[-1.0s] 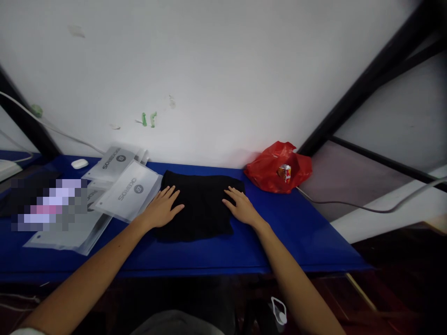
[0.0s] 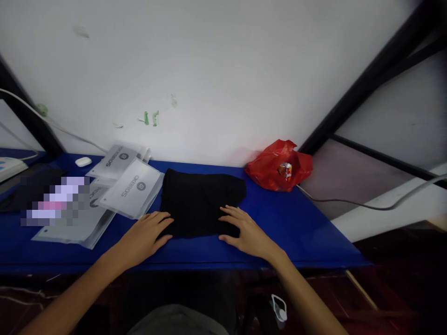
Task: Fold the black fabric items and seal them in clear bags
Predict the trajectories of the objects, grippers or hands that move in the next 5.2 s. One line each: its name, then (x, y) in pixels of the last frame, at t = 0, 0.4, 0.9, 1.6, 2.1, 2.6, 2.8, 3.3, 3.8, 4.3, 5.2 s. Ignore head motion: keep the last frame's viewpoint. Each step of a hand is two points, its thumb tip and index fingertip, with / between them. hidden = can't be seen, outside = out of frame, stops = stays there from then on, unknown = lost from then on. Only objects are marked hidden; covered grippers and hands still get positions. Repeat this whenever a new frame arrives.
black fabric item: (200, 203) (200, 203) (200, 199) (200, 202) (199, 206) (198, 205) (196, 206) (200, 206) (203, 214) (190, 208) (190, 207)
left hand: (170, 234)/(175, 221) (163, 226)/(170, 227) (165, 212)/(167, 210) (171, 205)/(174, 198) (162, 219)/(167, 221) (167, 194)/(169, 194) (166, 198)/(171, 194) (176, 200)/(170, 199) (177, 218)/(171, 219) (158, 189)/(153, 191) (179, 202)/(179, 194)
right hand: (220, 236)/(217, 221) (228, 228)/(222, 225) (229, 219)/(229, 224) (219, 206)/(219, 200) (231, 222)/(224, 219) (226, 197)/(223, 196) (217, 201)/(215, 191) (227, 205)/(224, 192) (232, 199)/(227, 190) (225, 198)/(223, 192) (199, 210)/(193, 198)

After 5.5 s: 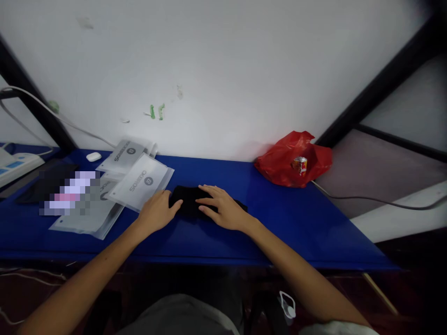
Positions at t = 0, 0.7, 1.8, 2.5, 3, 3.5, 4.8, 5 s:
black fabric item: (193, 202) (198, 202) (197, 207) (181, 208) (215, 203) (250, 209) (236, 208) (234, 208)
frosted zip bag with logo: (140, 182) (140, 182) (140, 182) (127, 182) (157, 184) (187, 186) stops
left hand: (181, 200)/(174, 199) (174, 191)/(172, 182) (188, 217)/(193, 208) (154, 202)/(155, 204) (167, 208)/(172, 208) (179, 190)/(183, 193) (175, 190)/(174, 193) (175, 190)/(173, 193)
right hand: (200, 209)/(194, 202) (227, 198)/(221, 190) (209, 217)/(201, 209) (184, 213)/(177, 201) (209, 202)/(207, 192) (211, 210)/(203, 199) (235, 228)/(238, 205) (233, 230)/(234, 203)

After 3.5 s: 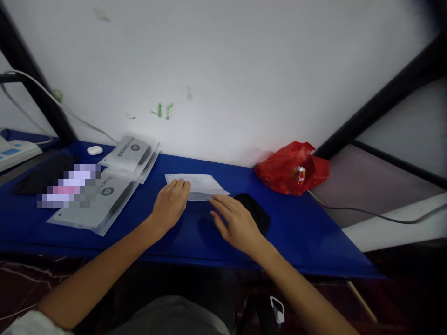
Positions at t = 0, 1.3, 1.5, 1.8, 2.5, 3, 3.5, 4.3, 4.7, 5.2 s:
black fabric item: (254, 213) (237, 211) (235, 211) (231, 209) (228, 204) (219, 210) (206, 204) (203, 205) (204, 202) (202, 199)
frosted zip bag with logo: (198, 187) (194, 185) (193, 184) (192, 184) (193, 181) (190, 180) (192, 181) (192, 177) (197, 178) (206, 187)
left hand: (183, 190)/(186, 193) (179, 189)/(177, 193) (179, 190)/(176, 193) (178, 189)/(176, 193) (177, 189)/(182, 190) (176, 186)/(183, 184) (187, 188)/(188, 193) (195, 187)/(200, 191) (200, 192)/(206, 194) (190, 199)/(198, 197)
right hand: (215, 212)/(206, 200) (236, 231)/(239, 209) (233, 233)/(235, 206) (236, 227)/(231, 206) (238, 218)/(225, 196) (234, 218)/(217, 198) (218, 214)/(203, 196) (212, 207)/(197, 199) (213, 207)/(200, 188) (203, 194)/(193, 187)

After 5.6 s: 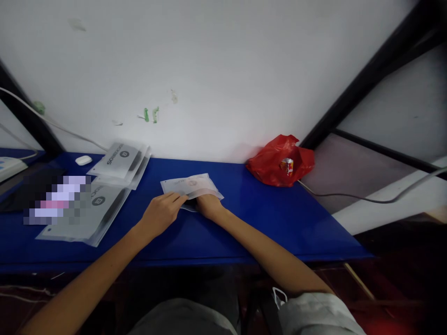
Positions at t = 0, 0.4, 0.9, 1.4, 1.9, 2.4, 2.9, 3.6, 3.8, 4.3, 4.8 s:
frosted zip bag with logo: (192, 189) (188, 189) (188, 192) (188, 190) (191, 196) (190, 195) (192, 197) (189, 194) (189, 195) (187, 195) (184, 194)
left hand: (180, 200)/(187, 198) (174, 202)/(184, 196) (169, 212)/(181, 206) (166, 205)/(176, 205) (174, 198)/(180, 196) (171, 196)/(170, 199) (171, 198)/(175, 200) (178, 201)/(185, 203) (177, 201)/(184, 205) (167, 197)/(173, 203) (154, 194)/(157, 194)

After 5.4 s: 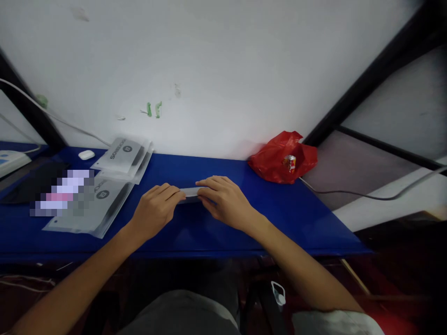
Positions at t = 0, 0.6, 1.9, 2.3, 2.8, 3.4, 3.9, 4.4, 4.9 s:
black fabric item: hidden hidden (192, 194) (197, 196) hidden hidden hidden (171, 162) (171, 162)
frosted zip bag with logo: (191, 193) (193, 185) (192, 188) (192, 189) (183, 183) (172, 166) (172, 162) stops
left hand: (179, 196)/(184, 198) (171, 187)/(175, 191) (166, 202)/(165, 188) (200, 198)/(198, 181) (201, 183)/(193, 171) (185, 166)/(181, 157) (184, 162)/(181, 155) (187, 182)/(184, 173) (185, 197)/(183, 188)
right hand: (202, 197)/(197, 198) (220, 191)/(214, 194) (220, 197)/(218, 186) (228, 188)/(228, 181) (230, 194)/(231, 188) (230, 195)/(232, 188) (230, 195)/(231, 188) (229, 195)/(229, 186) (226, 199)/(225, 189)

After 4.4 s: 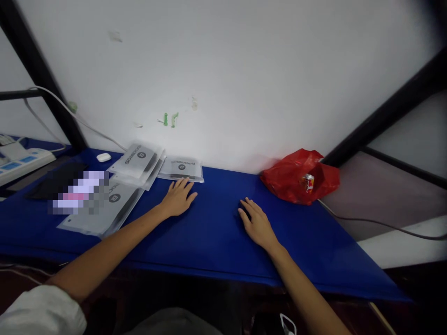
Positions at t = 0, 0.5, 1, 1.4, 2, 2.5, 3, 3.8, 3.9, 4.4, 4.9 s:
frosted zip bag with black item: (105, 205) (105, 205) (105, 205) (103, 205) (106, 210) (171, 220) (189, 209) stops
left hand: (195, 193)/(193, 183) (192, 208)/(191, 198) (163, 208)/(166, 202) (132, 206)/(134, 199) (121, 221)/(133, 216) (171, 244)/(180, 243) (154, 193)/(164, 180) (133, 186)/(143, 166) (132, 186)/(143, 166) (129, 183)/(147, 164) (133, 190)/(150, 173)
right hand: (238, 210)/(239, 201) (234, 214)/(234, 203) (235, 214)/(235, 203) (236, 213)/(236, 202) (235, 213)/(235, 202) (235, 214)/(235, 203) (235, 213)/(231, 206) stops

